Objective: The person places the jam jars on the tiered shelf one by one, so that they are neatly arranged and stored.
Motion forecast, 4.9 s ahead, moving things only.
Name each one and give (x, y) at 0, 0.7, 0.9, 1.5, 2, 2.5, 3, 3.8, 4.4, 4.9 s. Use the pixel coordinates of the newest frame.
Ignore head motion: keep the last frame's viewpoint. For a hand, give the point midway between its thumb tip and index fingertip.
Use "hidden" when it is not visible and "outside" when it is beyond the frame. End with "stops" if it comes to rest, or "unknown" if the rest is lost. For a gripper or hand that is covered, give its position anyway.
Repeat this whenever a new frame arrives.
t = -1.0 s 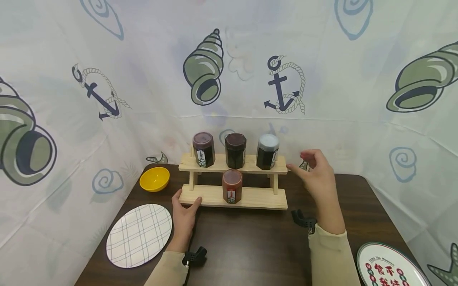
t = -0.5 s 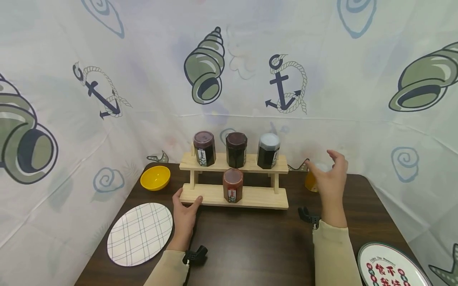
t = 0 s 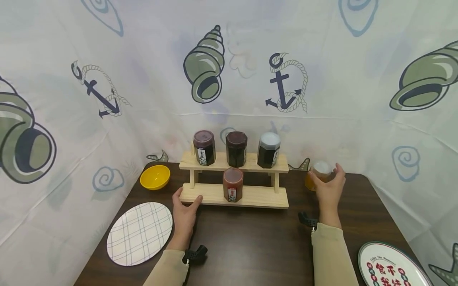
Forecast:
orange jam jar with white lid: (317, 176) (318, 174) (318, 175) (317, 176) (317, 177) (323, 167) (330, 161) (290, 171) (271, 182) (268, 184)
right hand: (318, 167) (311, 173) (311, 174) (309, 175) (311, 175) (316, 164) (323, 159) (284, 169) (267, 179) (263, 182)

